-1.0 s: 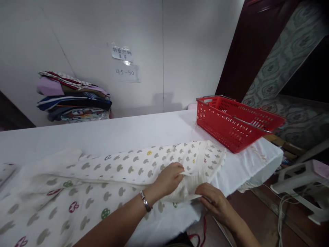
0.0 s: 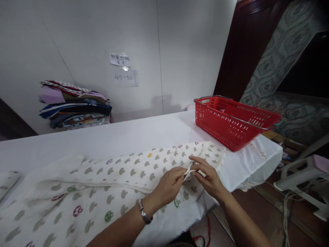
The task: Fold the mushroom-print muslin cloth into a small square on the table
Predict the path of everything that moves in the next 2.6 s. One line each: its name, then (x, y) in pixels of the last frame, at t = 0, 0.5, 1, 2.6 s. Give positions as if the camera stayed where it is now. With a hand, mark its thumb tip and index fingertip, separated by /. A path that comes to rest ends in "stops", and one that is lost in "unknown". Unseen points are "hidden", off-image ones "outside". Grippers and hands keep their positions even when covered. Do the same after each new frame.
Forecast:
mushroom-print muslin cloth: (108, 192) (106, 194) (106, 197) (100, 199)
left hand: (184, 176)/(190, 181) (184, 180)/(187, 168) (163, 180)/(166, 170) (169, 179)/(169, 163)
right hand: (194, 172)/(190, 169) (195, 169)/(192, 170) (198, 162)/(194, 160) (185, 165)/(183, 166)

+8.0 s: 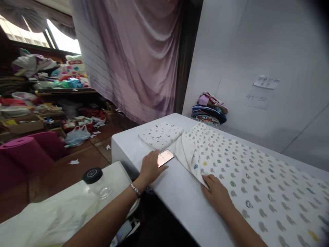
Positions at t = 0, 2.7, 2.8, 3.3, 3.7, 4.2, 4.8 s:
mushroom-print muslin cloth: (242, 175) (216, 156) (224, 160) (246, 173) (242, 169) (229, 164) (223, 167)
smartphone: (164, 158) (129, 135) stops
left hand: (166, 166)/(162, 152) (184, 163)/(184, 150) (198, 169)/(197, 156) (196, 156)/(189, 153) (191, 153)/(189, 148) (177, 149)/(175, 144) (172, 147)/(170, 142)

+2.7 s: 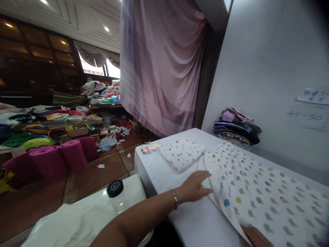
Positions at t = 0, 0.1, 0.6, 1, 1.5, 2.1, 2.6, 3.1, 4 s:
mushroom-print muslin cloth: (260, 192) (271, 200) (317, 232) (306, 223) (280, 207) (270, 210) (272, 202) (266, 198) (262, 194)
left hand: (211, 192)/(211, 174) (231, 206)/(228, 185) (225, 183)/(215, 178) (218, 178)/(214, 171) (200, 170)/(197, 164) (195, 167)/(191, 161) (194, 165)/(192, 158) (196, 167)/(195, 162) (193, 160)/(192, 161)

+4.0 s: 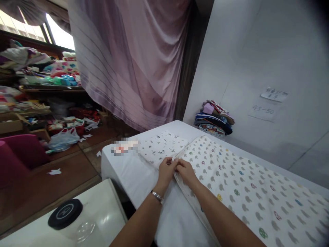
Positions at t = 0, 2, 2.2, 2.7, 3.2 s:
mushroom-print muslin cloth: (244, 189) (246, 184) (248, 184) (254, 195) (253, 193)
small folded white patterned cloth: (162, 147) (171, 136) (172, 136) stops
left hand: (177, 160)/(175, 160) (158, 134)/(159, 135) (162, 142)/(160, 144) (173, 171)/(170, 172) (173, 169)/(169, 171)
right hand: (177, 166)/(173, 166) (174, 191)/(170, 177) (175, 190)/(171, 177) (183, 195)/(179, 180) (181, 196)/(177, 183)

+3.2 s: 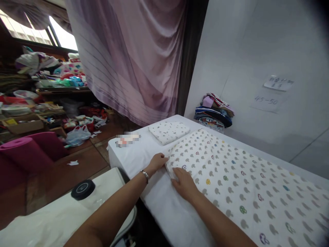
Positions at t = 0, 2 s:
mushroom-print muslin cloth: (236, 178) (243, 186)
left hand: (169, 159)/(165, 160) (165, 150)/(163, 155)

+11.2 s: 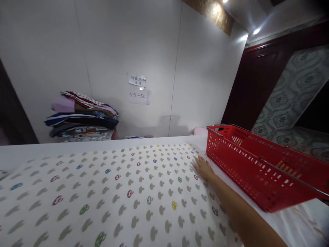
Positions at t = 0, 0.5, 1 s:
mushroom-print muslin cloth: (116, 192) (110, 207) (104, 225)
right hand: (195, 166)/(196, 160) (219, 195)/(219, 184) unknown

